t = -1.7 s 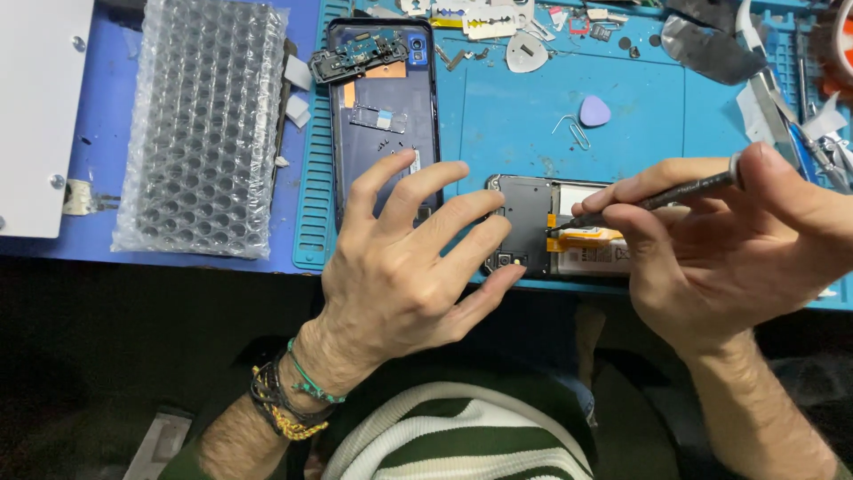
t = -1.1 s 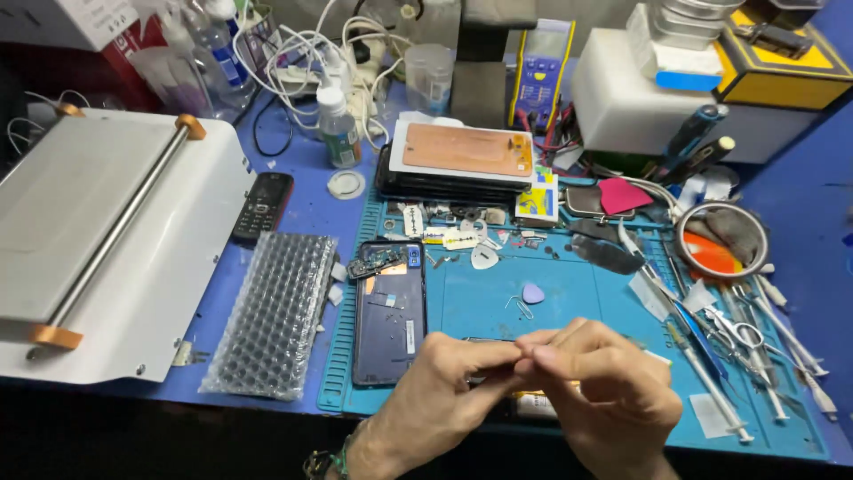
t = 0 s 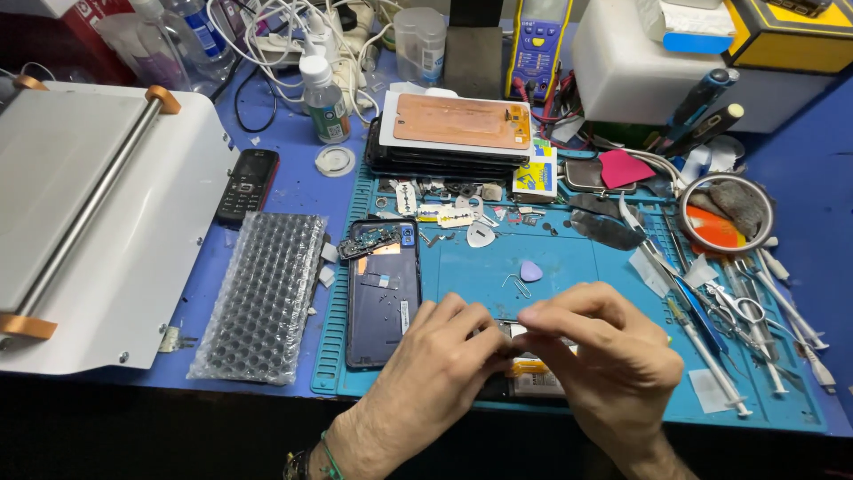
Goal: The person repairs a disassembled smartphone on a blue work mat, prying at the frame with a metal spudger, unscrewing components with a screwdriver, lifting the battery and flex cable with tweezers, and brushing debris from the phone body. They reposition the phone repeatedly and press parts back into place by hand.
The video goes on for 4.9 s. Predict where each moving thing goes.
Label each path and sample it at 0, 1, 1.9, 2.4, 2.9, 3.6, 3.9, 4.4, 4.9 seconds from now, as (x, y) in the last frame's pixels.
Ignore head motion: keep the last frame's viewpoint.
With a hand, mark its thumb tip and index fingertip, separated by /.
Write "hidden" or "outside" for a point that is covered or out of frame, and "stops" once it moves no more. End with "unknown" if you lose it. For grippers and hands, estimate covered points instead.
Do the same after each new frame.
dark precision screwdriver with silver cap: (522, 340) (526, 351) (530, 345) (616, 309) (616, 319) (567, 289) (565, 291) (518, 300) (522, 313)
left hand: (502, 359)/(505, 347) (487, 356)/(488, 354) (483, 358)/(486, 357) (474, 338)/(479, 331) (352, 272)/(346, 270) (496, 364)/(476, 314) (485, 333)/(476, 313) (524, 327)/(516, 304) (535, 330)/(518, 304)
right hand: (524, 342)/(525, 316) (528, 347)/(539, 325) (534, 347)/(553, 302) (638, 290)/(691, 255) (649, 296)/(640, 274) (575, 275)/(603, 246) (569, 275)/(603, 249) (523, 311)/(540, 296) (534, 309)/(528, 263)

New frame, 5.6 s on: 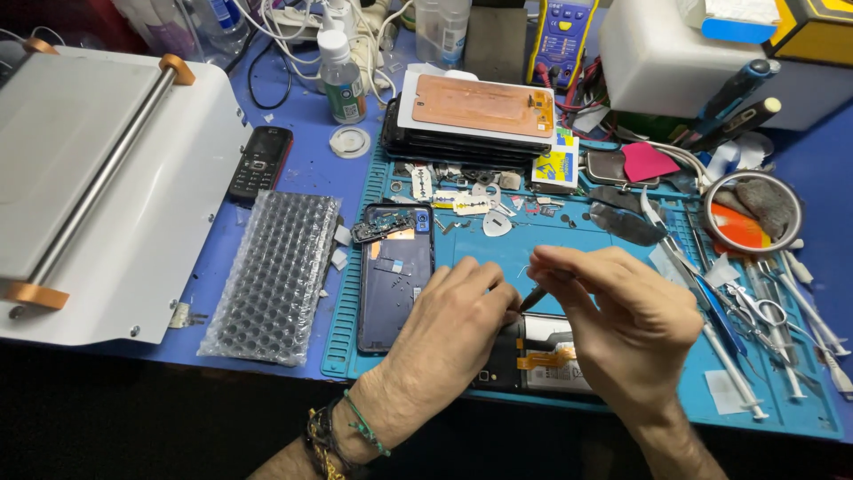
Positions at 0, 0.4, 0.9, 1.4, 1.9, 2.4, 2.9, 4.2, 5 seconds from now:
dark precision screwdriver with silver cap: (538, 292) (540, 287) (547, 283) (548, 280) (560, 289) (545, 286) (652, 320) (663, 323) (651, 333)
left hand: (510, 312)/(508, 312) (511, 311)/(512, 308) (506, 308)/(510, 305) (506, 313)/(512, 304) (515, 312)/(513, 312) (506, 311)/(508, 306) (501, 313)/(502, 327) (504, 313)/(500, 305) (386, 279)/(381, 283)
right hand: (538, 286)/(544, 250) (544, 276)/(540, 240) (544, 281)/(556, 235) (559, 282)/(553, 233) (555, 280)/(581, 245) (548, 292)/(554, 236) (687, 303)/(750, 274) (700, 302)/(700, 279) (689, 319)/(669, 299)

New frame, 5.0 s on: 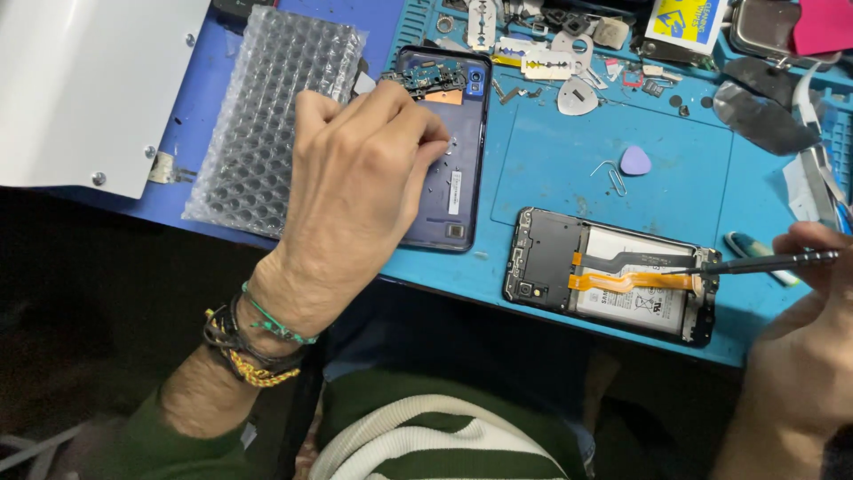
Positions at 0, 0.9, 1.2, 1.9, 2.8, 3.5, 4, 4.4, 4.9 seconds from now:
dark precision screwdriver with silver cap: (757, 264) (625, 182) (587, 173) (580, 162) (591, 179) (591, 162) (583, 164) (707, 191) (695, 191)
left hand: (440, 142)/(434, 147) (479, 216)/(481, 207) (490, 203)/(501, 167) (545, 196)/(573, 162) (518, 199)/(520, 195) (521, 201)/(522, 198) (517, 203)/(517, 205) (516, 189)/(514, 198) (522, 191)/(519, 197)
right hand: (826, 257)/(805, 227) (643, 159)/(717, 116) (616, 170)/(664, 128) (600, 130)/(633, 102) (601, 144)/(640, 127) (594, 137)/(630, 78) (576, 150)/(630, 88) (779, 163)/outside (746, 153)/(816, 105)

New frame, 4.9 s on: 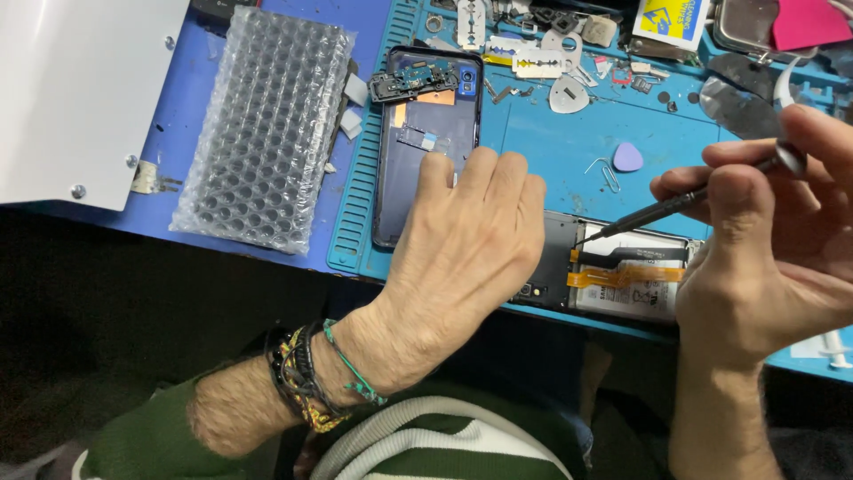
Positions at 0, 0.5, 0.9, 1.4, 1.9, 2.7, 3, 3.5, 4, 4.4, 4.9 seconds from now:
dark precision screwdriver with silver cap: (686, 200) (636, 213) (641, 209) (627, 197) (615, 204) (580, 198) (571, 192) (568, 204) (570, 191) (574, 187) (661, 207)
left hand: (517, 202)/(514, 208) (465, 166)/(473, 176) (393, 152)/(407, 142) (462, 210)/(463, 205) (483, 216)/(506, 196) (587, 244)/(565, 181) (544, 222)/(564, 197) (570, 241)/(538, 209) (503, 231)/(518, 218) (506, 228)/(515, 211) (515, 216)/(511, 218)
right hand: (734, 163)/(802, 119) (660, 177)/(731, 156) (671, 175)/(740, 147) (658, 163)/(720, 132) (638, 173)/(693, 142) (596, 182)/(667, 153) (596, 163)/(599, 126) (560, 173)/(606, 153) (591, 179)/(597, 130) (573, 189)/(610, 120) (700, 182)/(770, 129)

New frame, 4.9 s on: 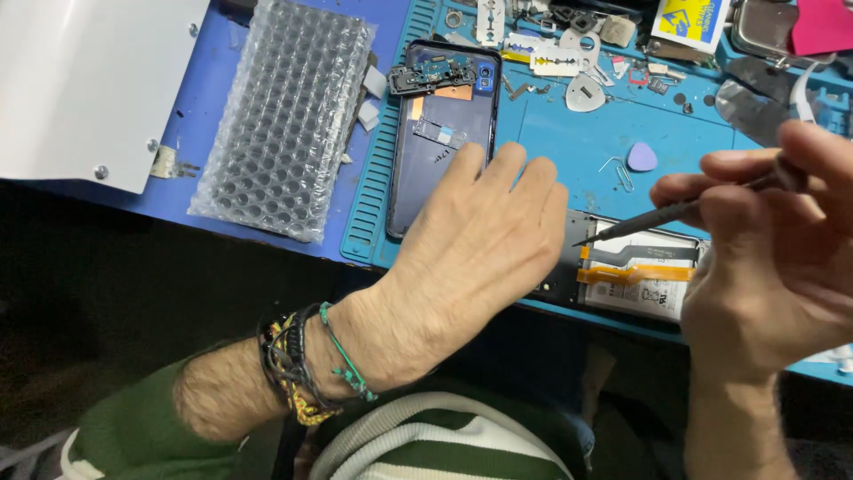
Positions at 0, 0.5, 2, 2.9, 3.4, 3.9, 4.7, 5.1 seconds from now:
dark precision screwdriver with silver cap: (685, 209) (640, 217) (635, 233) (593, 232) (602, 246) (607, 249) (651, 234) (631, 237)
left hand: (535, 213)/(531, 215) (531, 207)/(527, 216) (480, 213)/(480, 209) (597, 264)/(586, 226) (600, 290)/(597, 221) (567, 275)/(590, 219) (492, 213)/(507, 179) (543, 306)/(536, 216)
right hand: (726, 185)/(802, 134) (662, 184)/(715, 153) (671, 204)/(739, 180) (632, 201)/(644, 177) (605, 251)/(631, 213) (608, 227)/(648, 217) (666, 215)/(760, 187) (640, 231)/(740, 202)

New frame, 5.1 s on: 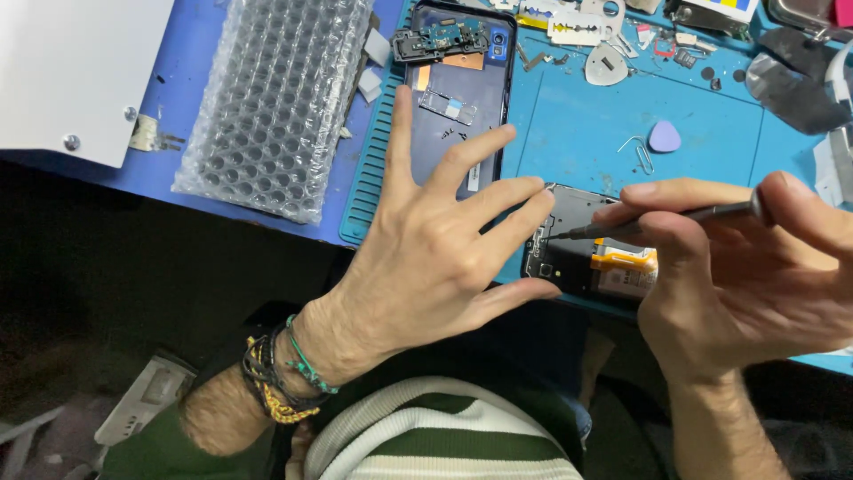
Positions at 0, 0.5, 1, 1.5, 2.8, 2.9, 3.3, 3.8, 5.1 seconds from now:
dark precision screwdriver with silver cap: (656, 221) (643, 227) (605, 220) (627, 210) (727, 221) (730, 223) (733, 216) (729, 224) (679, 222)
left hand: (553, 292)/(550, 197) (554, 290)/(551, 197) (580, 250)/(616, 210) (581, 243)/(605, 215) (544, 224)/(539, 229) (539, 225)/(535, 224) (519, 199)/(521, 217) (526, 226)/(506, 262) (557, 229)/(560, 202)
right hand: (664, 214)/(787, 184) (655, 226)/(755, 187) (628, 182)/(651, 167) (660, 187)/(663, 152) (760, 200)/(783, 170) (763, 202)/(789, 172) (777, 195)/(789, 163) (794, 200)/(799, 164) (677, 206)/(785, 165)

